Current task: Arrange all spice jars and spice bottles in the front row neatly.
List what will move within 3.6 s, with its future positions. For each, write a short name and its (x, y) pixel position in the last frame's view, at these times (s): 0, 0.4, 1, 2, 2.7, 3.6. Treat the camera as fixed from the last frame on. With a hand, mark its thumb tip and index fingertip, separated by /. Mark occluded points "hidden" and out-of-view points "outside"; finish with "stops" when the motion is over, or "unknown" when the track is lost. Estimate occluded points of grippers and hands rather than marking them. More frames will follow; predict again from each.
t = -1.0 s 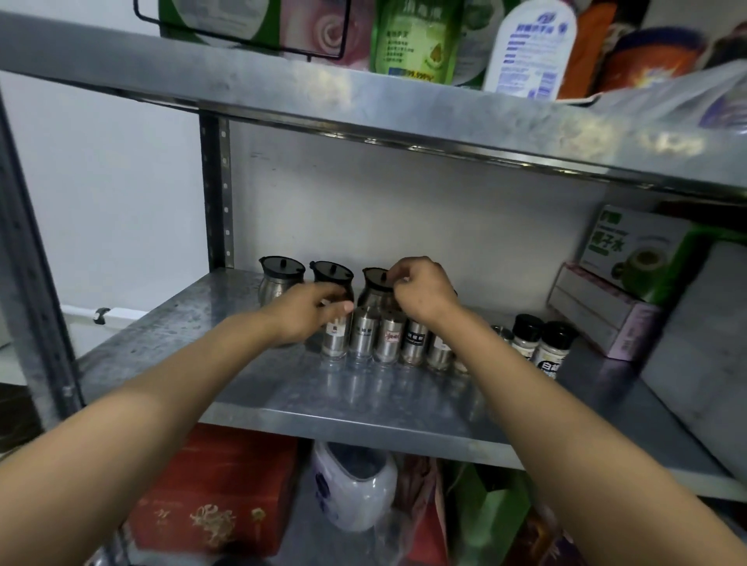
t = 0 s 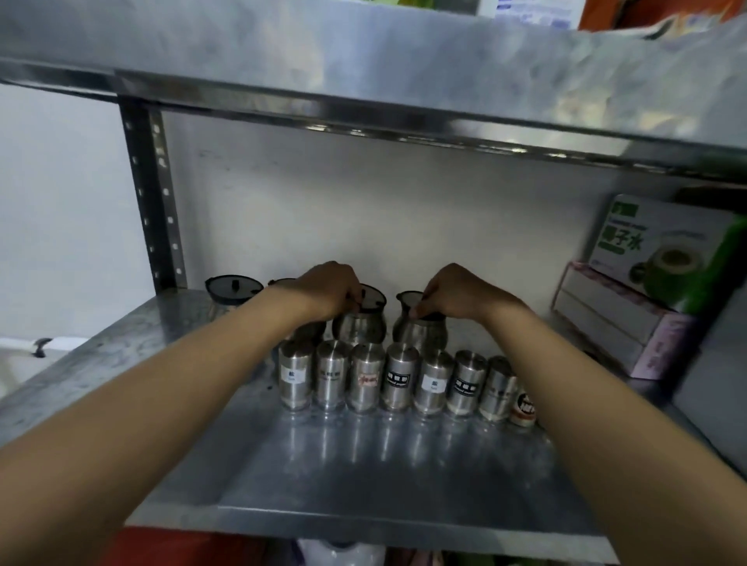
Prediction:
steel spice jar with black lid: (233, 299) (233, 299) (233, 299) (239, 322) (248, 315) (238, 294)
steel spice jar with black lid: (290, 300) (290, 300) (296, 317) (299, 308) (300, 312) (308, 314)
steel spice jar with black lid: (420, 326) (410, 324) (376, 316) (376, 316) (376, 316) (405, 327)
left hand: (355, 304)/(359, 300) (358, 304)/(361, 300) (303, 298)/(307, 293) (264, 298)/(269, 287) (254, 296)/(266, 290) (292, 306)/(320, 293)
right hand: (408, 316)/(436, 310) (404, 316)/(433, 312) (335, 296)/(348, 286) (315, 293)/(318, 260) (309, 301)/(299, 282) (405, 300)/(400, 297)

